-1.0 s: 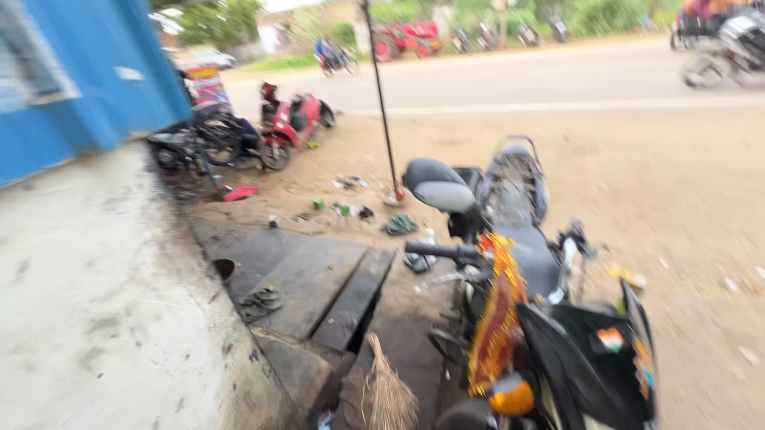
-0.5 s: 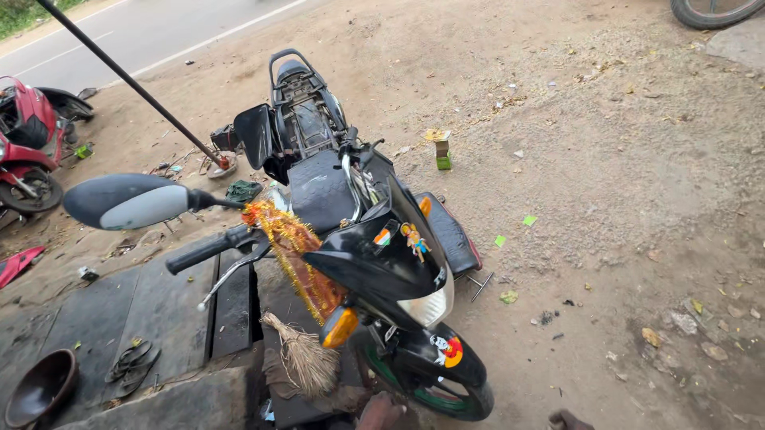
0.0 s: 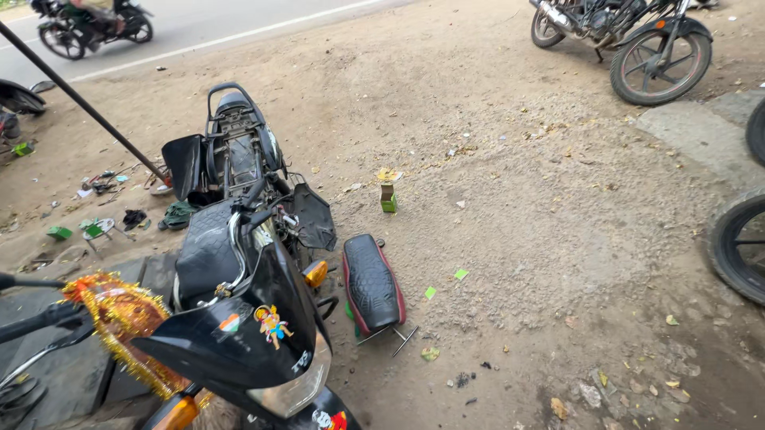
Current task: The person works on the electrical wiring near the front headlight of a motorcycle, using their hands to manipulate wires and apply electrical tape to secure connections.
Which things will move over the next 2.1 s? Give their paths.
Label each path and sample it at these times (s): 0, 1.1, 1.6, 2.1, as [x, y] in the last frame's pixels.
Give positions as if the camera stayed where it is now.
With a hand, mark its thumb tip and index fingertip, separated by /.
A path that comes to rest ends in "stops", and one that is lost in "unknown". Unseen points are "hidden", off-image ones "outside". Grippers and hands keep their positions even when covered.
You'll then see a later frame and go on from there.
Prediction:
black motorcycle seat with red trim: [372, 283] [372, 283] [372, 283] [290, 350]
left hand: [392, 392]/[376, 396] [426, 405]/[423, 419] [419, 389]/[425, 401] outside
right hand: [534, 398]/[539, 405] [537, 323]/[547, 332] [391, 211]/[396, 209] [329, 300]/[327, 287]

